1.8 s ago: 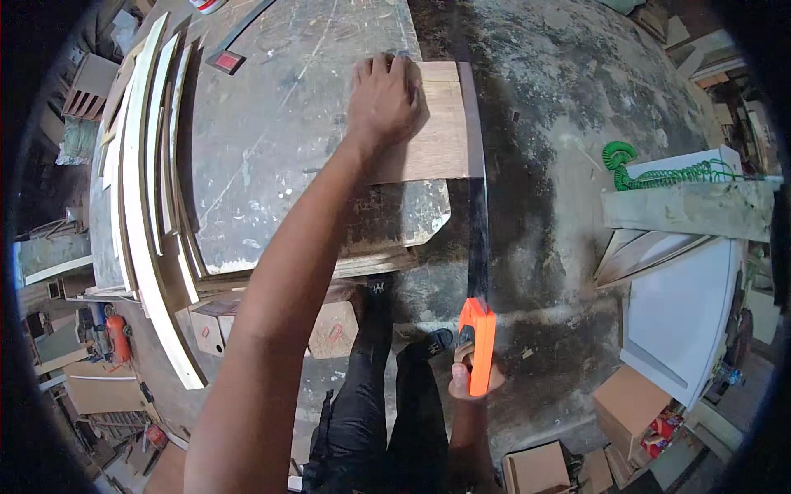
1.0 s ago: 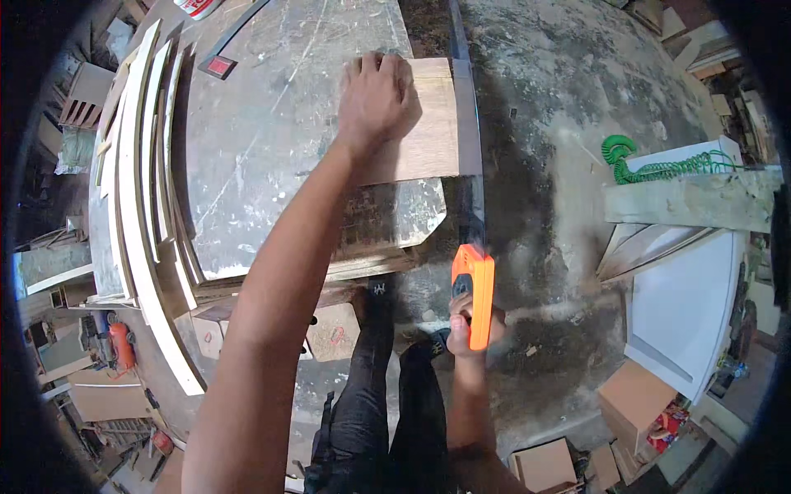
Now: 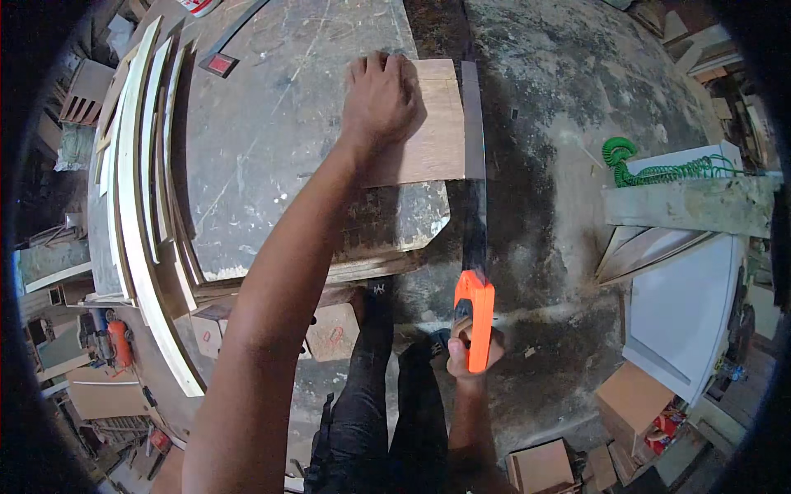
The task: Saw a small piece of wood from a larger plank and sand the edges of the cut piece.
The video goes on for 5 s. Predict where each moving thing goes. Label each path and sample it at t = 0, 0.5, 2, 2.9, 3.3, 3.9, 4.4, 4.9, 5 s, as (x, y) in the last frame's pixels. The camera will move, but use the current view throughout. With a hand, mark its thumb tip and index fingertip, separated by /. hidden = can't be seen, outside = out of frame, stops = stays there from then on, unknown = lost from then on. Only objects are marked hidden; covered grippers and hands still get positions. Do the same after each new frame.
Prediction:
hand saw with orange handle: (475, 235) (474, 213) (474, 231) (467, 265) (477, 260) (478, 264) (481, 258) (469, 257) (473, 233)
right hand: (446, 338)/(456, 341) (448, 321)/(457, 322) (448, 331)/(460, 337) (451, 366)/(456, 364) (457, 361)/(473, 361) (467, 367)/(483, 369) (464, 364)/(480, 363) (453, 358)/(464, 354) (454, 348)/(464, 348)

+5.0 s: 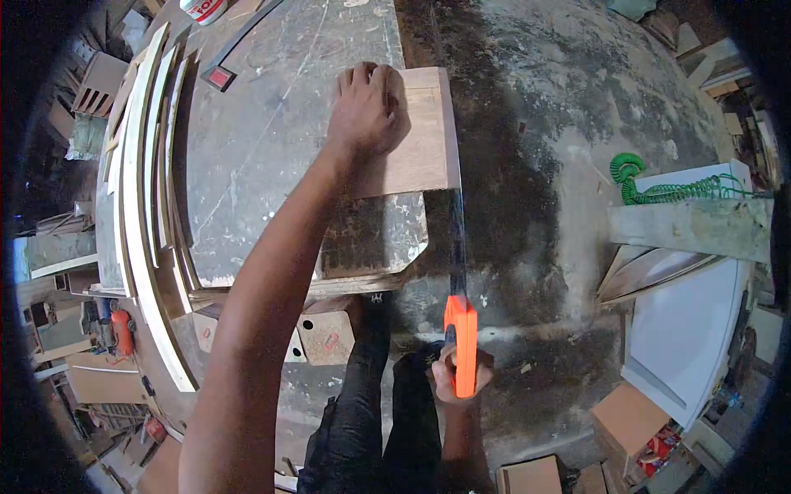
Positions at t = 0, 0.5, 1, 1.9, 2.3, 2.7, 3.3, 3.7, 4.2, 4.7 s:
hand saw with orange handle: (457, 256) (459, 282) (458, 228) (457, 280) (462, 286) (458, 279) (456, 206) (457, 208) (458, 201) (455, 276)
right hand: (430, 367)/(441, 368) (442, 376)/(455, 378) (432, 346)/(450, 345) (436, 377)/(452, 369) (439, 383)/(453, 384) (430, 380)/(445, 371) (428, 328)/(445, 329) (438, 330)/(451, 336) (425, 321)/(445, 325) (428, 383)/(446, 384)

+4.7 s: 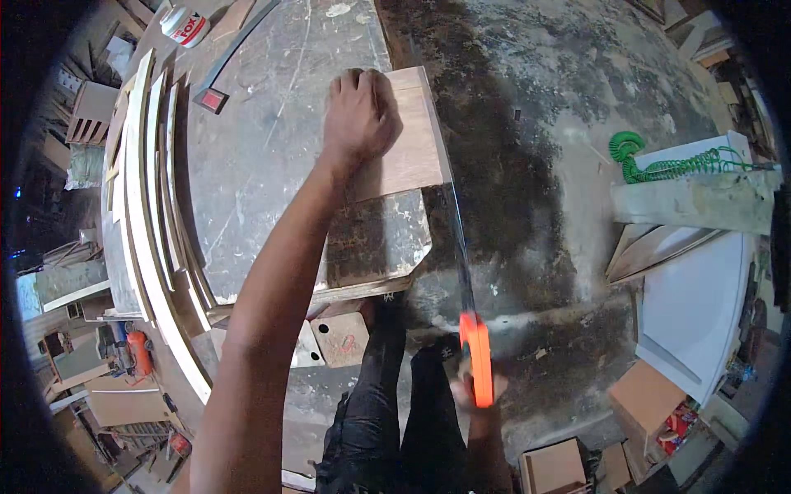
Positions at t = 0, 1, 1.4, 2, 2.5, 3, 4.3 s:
hand saw with orange handle: (465, 273) (462, 205) (451, 196) (464, 278) (458, 243) (460, 199) (461, 232)
left hand: (384, 107)/(372, 76) (391, 101)/(384, 76) (385, 108)/(380, 72) (384, 105)/(374, 70) (385, 103)/(374, 77) (386, 101)/(379, 74) (401, 96)/(386, 75)
right hand: (446, 378)/(463, 378) (445, 328)/(465, 333) (431, 304)/(455, 314) (449, 383)/(462, 378) (448, 352)/(460, 353) (443, 328)/(457, 324) (445, 340)/(462, 342)

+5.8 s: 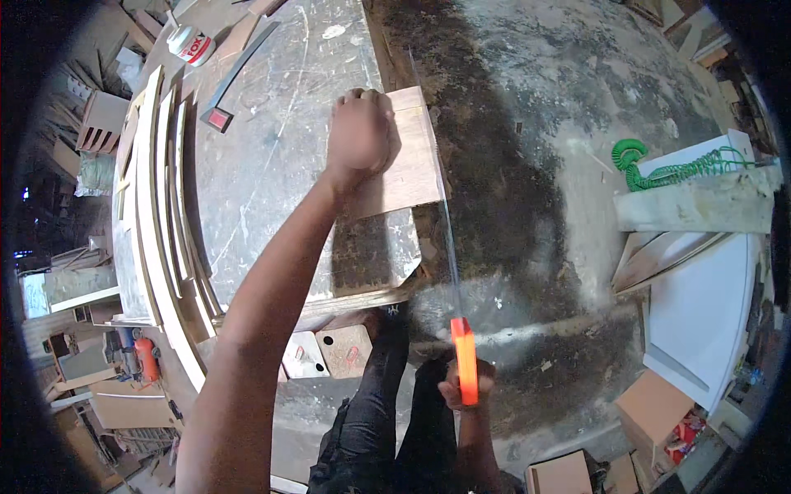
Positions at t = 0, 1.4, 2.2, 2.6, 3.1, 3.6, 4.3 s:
hand saw with orange handle: (455, 280) (446, 227) (460, 293) (457, 259) (466, 294) (468, 301) (460, 275)
right hand: (434, 369)/(454, 374) (416, 342)/(439, 339) (451, 383)/(454, 374) (441, 362)/(452, 357) (449, 385)/(461, 381) (469, 388)/(467, 370) (444, 368)/(462, 367)

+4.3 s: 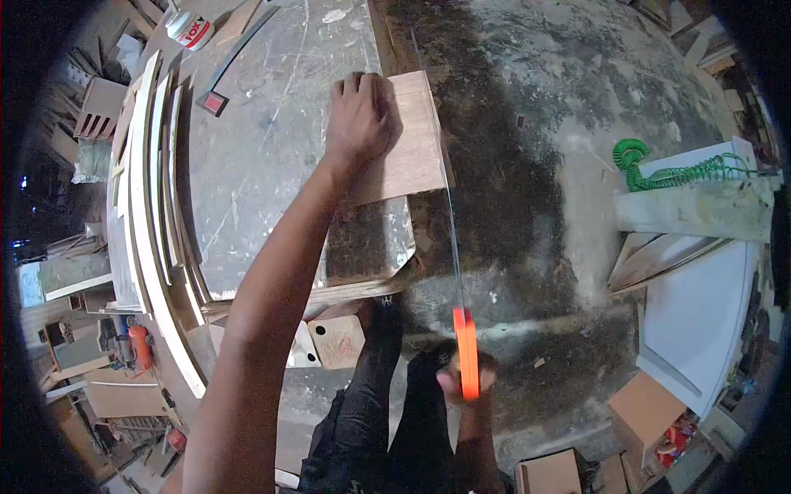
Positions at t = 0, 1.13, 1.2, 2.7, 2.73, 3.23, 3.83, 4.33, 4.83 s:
hand saw with orange handle: (457, 268) (451, 210) (449, 237) (468, 236) (471, 221) (469, 245) (476, 294) (459, 250) (452, 228)
right hand: (437, 363)/(456, 363) (428, 324)/(450, 314) (430, 356)/(446, 345) (451, 341)/(465, 339) (448, 333)/(463, 332) (444, 366)/(459, 363) (465, 383)/(469, 373) (436, 364)/(457, 358) (434, 343)/(449, 343)

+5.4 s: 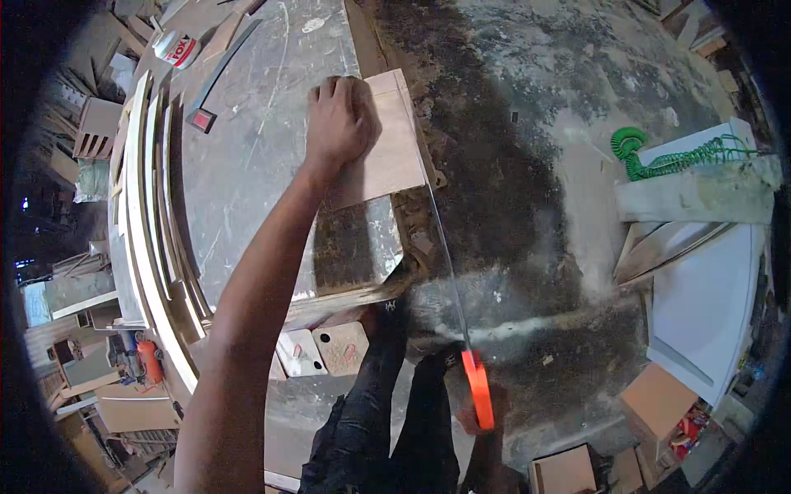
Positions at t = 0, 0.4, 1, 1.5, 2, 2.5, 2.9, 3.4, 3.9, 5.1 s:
hand saw with orange handle: (459, 305) (457, 298) (428, 242) (414, 239) (393, 250) (387, 261) (395, 264) (397, 266) (386, 271) (370, 282)
small plywood board: (371, 141) (372, 141) (379, 148) (366, 156) (360, 188) (351, 203) (347, 202) (349, 204) (353, 205) (340, 200)
left hand: (362, 107)/(355, 84) (361, 108)/(355, 84) (374, 108)/(364, 83) (370, 128)/(353, 95) (392, 264)/(357, 176) (370, 274)/(362, 201) (368, 242)/(359, 192) (363, 236)/(360, 192) (377, 270)/(362, 198) (357, 250)/(338, 192)
right hand: (448, 415)/(462, 377) (440, 368)/(458, 361) (410, 369)/(429, 351) (416, 365)/(431, 347) (411, 391)/(428, 369) (410, 398)/(426, 379) (410, 396)/(420, 372) (417, 397)/(427, 371) (407, 402)/(414, 379) (398, 419)/(410, 412)

